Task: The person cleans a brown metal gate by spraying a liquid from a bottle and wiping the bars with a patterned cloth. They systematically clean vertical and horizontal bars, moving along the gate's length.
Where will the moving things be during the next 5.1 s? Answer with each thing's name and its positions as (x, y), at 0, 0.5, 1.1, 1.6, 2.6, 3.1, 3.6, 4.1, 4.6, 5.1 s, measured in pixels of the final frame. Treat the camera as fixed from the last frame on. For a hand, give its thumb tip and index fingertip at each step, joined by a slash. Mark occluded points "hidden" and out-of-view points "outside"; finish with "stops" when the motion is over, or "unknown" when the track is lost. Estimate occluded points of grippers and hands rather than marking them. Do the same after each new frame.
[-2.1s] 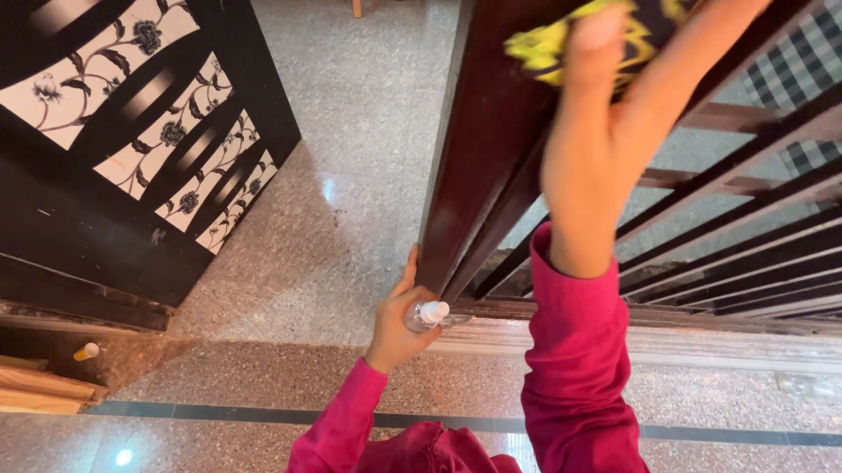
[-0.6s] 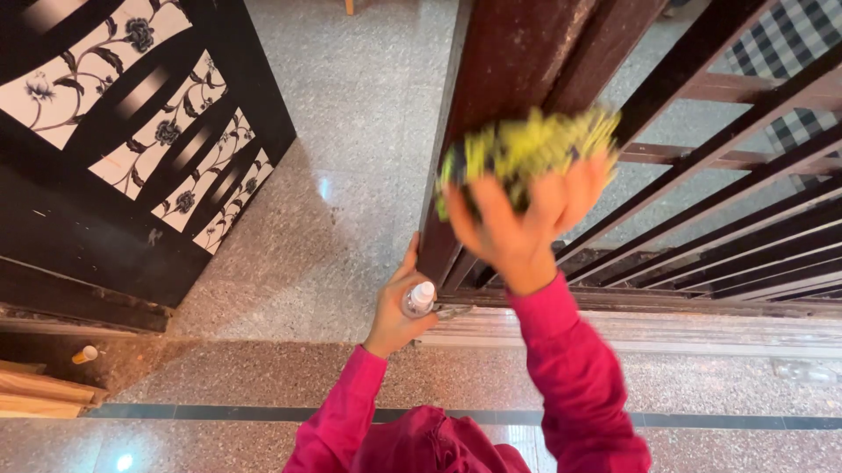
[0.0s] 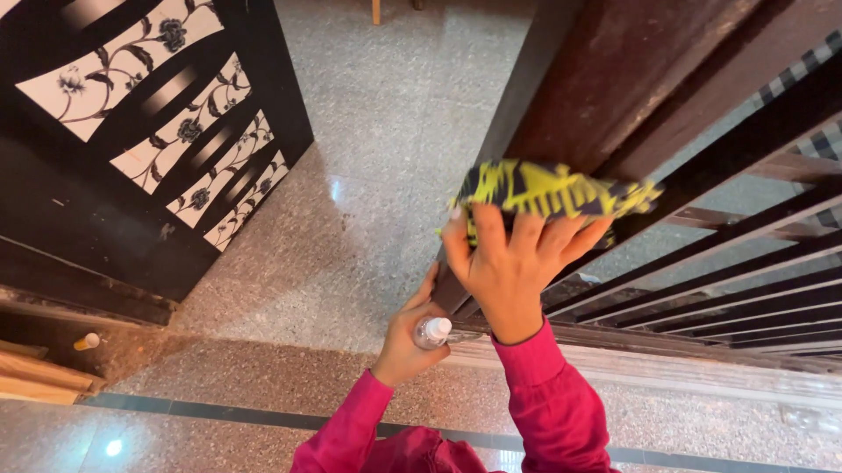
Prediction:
clear spray bottle with white nozzle: (432, 332) (422, 310) (420, 304) (419, 324) (431, 324) (430, 327) (431, 318) (436, 316) (433, 319) (436, 312)
yellow and black patterned cloth: (550, 194) (470, 287) (620, 93) (556, 217) (598, 193) (658, 183) (529, 263) (522, 263) (615, 105) (515, 247)
left hand: (444, 342)/(441, 327) (437, 329)/(434, 315) (435, 327)/(432, 312) (437, 342)/(430, 328) (447, 341)/(443, 330) (447, 342)/(442, 329) (448, 334)/(441, 323) (452, 334)/(450, 316) (449, 335)/(445, 321) (448, 324)/(445, 310)
right hand: (466, 214)/(481, 199) (436, 307)/(438, 293) (526, 161)/(585, 104) (465, 226)/(524, 218) (556, 218)/(629, 184) (636, 192)/(721, 184) (502, 262)/(526, 245) (465, 273)/(491, 261) (495, 140)/(562, 96) (449, 229)/(469, 225)

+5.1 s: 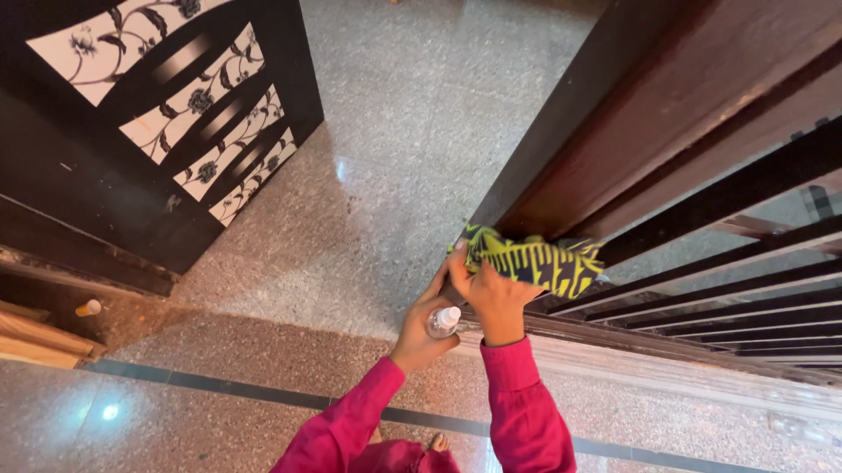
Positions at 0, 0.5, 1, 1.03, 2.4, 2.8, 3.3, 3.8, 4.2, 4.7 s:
clear spray bottle with white nozzle: (443, 322) (447, 322) (443, 320) (441, 320) (497, 300) (505, 294) (511, 289) (503, 291) (501, 288) (495, 288)
yellow and black patterned cloth: (533, 263) (528, 268) (631, 166) (618, 179) (579, 249) (595, 202) (538, 235) (587, 330) outside (740, 189)
left hand: (455, 335)/(452, 320) (459, 334)/(458, 319) (457, 334)/(454, 318) (457, 334)/(453, 318) (501, 308)/(507, 280) (510, 303)/(522, 276) (516, 299)/(524, 270) (507, 296)/(519, 272) stops
right hand: (464, 240)/(486, 237) (461, 270)/(552, 254) (601, 162)/(691, 131) (593, 173)/(670, 141) (521, 247)/(530, 248) (699, 215)/(636, 158) (554, 228)/(531, 228) (631, 346)/(615, 312) (724, 157)/(738, 148) (709, 160)/(750, 197)

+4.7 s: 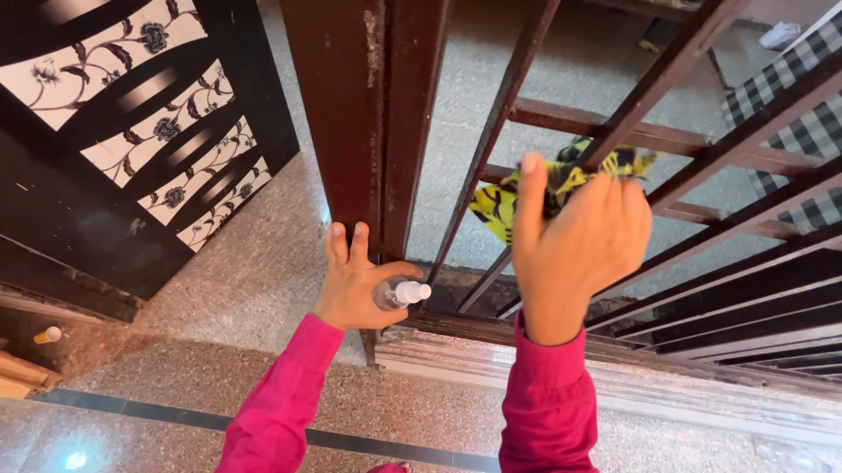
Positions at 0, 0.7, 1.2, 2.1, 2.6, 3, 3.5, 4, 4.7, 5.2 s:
clear spray bottle with white nozzle: (399, 293) (400, 292) (399, 294) (397, 291) (398, 287) (397, 289) (396, 287) (395, 284) (392, 302) (533, 318)
yellow and black patterned cloth: (559, 184) (497, 237) (556, 194) (589, 268) (575, 231) (524, 176) (527, 172) (522, 344) (807, 213) (754, 265)
left hand: (408, 301)/(414, 275) (406, 301)/(414, 275) (407, 303)/(413, 278) (404, 300)/(408, 275) (405, 296)/(410, 274) (405, 297)/(410, 274) (405, 296)/(408, 271) (401, 293)/(408, 268) (406, 307)/(414, 284) (544, 333)/(583, 282)
right hand: (529, 159)/(572, 192) (499, 255)/(519, 223) (591, 209)/(600, 174) (590, 275)/(595, 244) (528, 235)/(572, 207) (444, 190)/(496, 195) (441, 190)/(480, 187) (588, 331)/(545, 309) (753, 197)/(744, 197) (662, 268)/(754, 256)

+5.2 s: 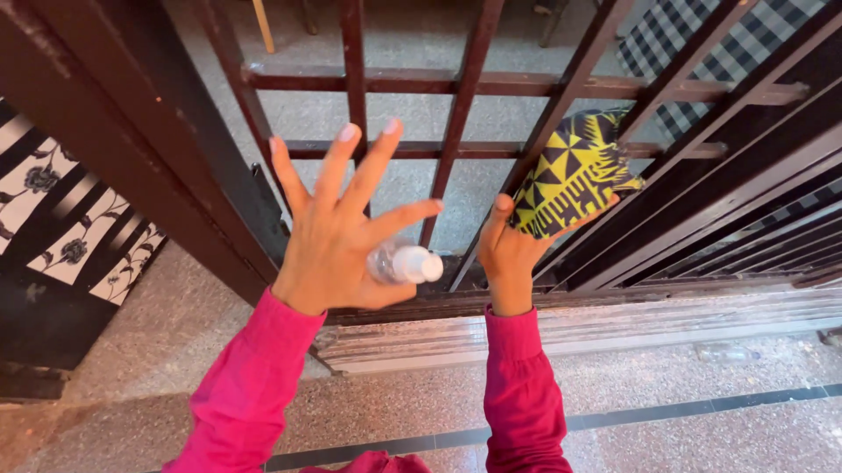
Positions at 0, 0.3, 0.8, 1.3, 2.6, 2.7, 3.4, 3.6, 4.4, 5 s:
clear spray bottle with white nozzle: (401, 264) (400, 254) (417, 234) (420, 232) (416, 234) (418, 235) (420, 245) (419, 247) (431, 248) (427, 248)
yellow and black patterned cloth: (572, 173) (574, 135) (528, 223) (530, 120) (648, 150) (637, 160) (628, 222) (707, 257) (682, 205) (688, 210)
left hand: (418, 277)/(432, 219) (413, 267)/(433, 215) (427, 254)/(425, 217) (429, 253)/(424, 221) (433, 243)/(423, 224) (433, 244)/(424, 226) (443, 227)/(418, 218) stops
right hand: (505, 194)/(576, 168) (525, 122)/(533, 140) (498, 234)/(499, 222) (602, 140)/(567, 108) (582, 168)/(645, 149) (560, 194)/(611, 181) (668, 270)/(671, 216) (729, 305)/(758, 271) (639, 216)/(674, 207) (701, 256)/(704, 219)

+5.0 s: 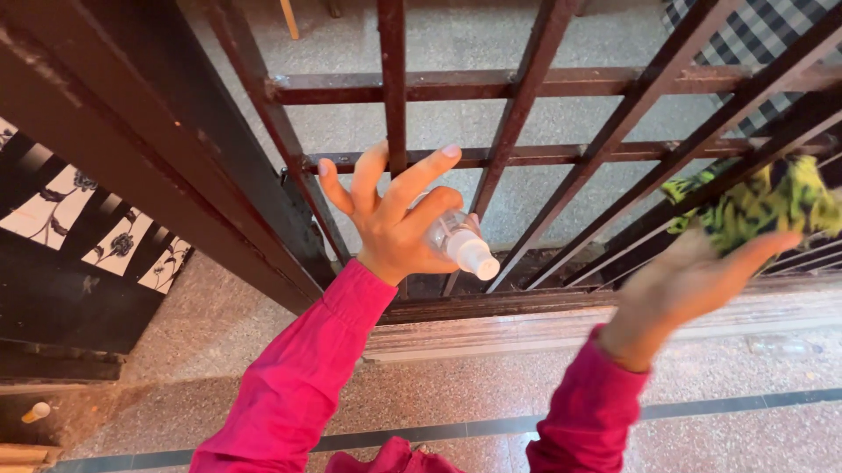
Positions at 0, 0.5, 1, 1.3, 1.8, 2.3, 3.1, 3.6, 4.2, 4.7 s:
clear spray bottle with white nozzle: (460, 243) (461, 257) (459, 250) (460, 251) (452, 252) (436, 256) (424, 259) (380, 243) (328, 247) (323, 250)
yellow and black patterned cloth: (760, 204) (736, 140) (691, 221) (715, 180) (689, 169) (678, 190) (759, 174) (705, 179) (706, 122) (731, 109)
left hand: (480, 215)/(452, 209) (475, 226)/(446, 219) (467, 220)/(442, 213) (467, 219)/(440, 212) (453, 215)/(430, 211) (438, 219)/(419, 209) (438, 215)/(418, 210) (415, 207)/(390, 211) (370, 206)/(336, 206) (365, 205)/(335, 205)
right hand: (773, 258)/(778, 215) (664, 145)/(711, 172) (618, 260)/(642, 235) (639, 238)/(676, 192) (634, 171)/(696, 170) (651, 217)/(710, 192) (696, 183)/(789, 167) (630, 180)/(732, 196) (677, 160)/(689, 146) (712, 98)/(726, 89)

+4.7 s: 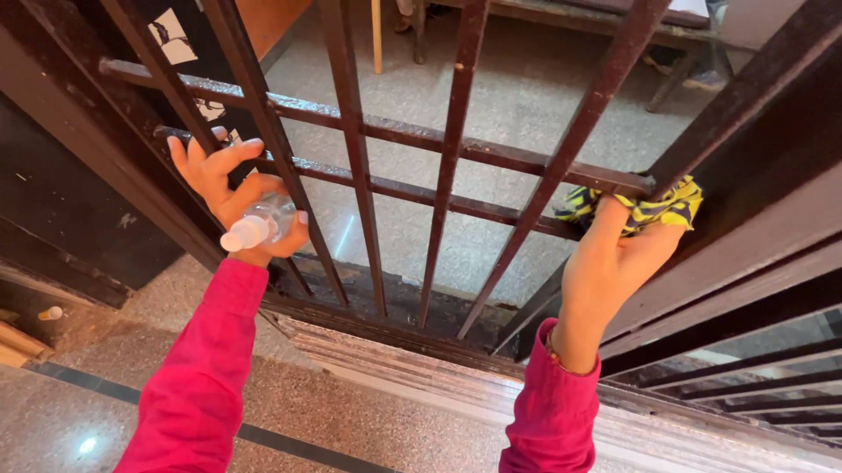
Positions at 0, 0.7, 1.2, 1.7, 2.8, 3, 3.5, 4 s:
clear spray bottle with white nozzle: (261, 223) (274, 223) (271, 220) (276, 223) (279, 227) (265, 229) (223, 236) hidden
yellow and black patterned cloth: (638, 206) (563, 284) (565, 269) (510, 339) (490, 300) (480, 312) (512, 394) outside
left hand: (308, 198)/(286, 191) (318, 198)/(299, 188) (320, 197)/(298, 190) (318, 195)/(293, 197) (326, 200)/(301, 193) (322, 201)/(297, 191) (280, 217)/(256, 198) (274, 235)/(268, 217)
right hand: (623, 192)/(639, 187) (550, 282)/(566, 266) (584, 247)/(599, 236) (507, 342)/(522, 329) (487, 280)/(493, 276) (481, 296)/(486, 297) (556, 430)/(550, 391) (816, 410)/outside

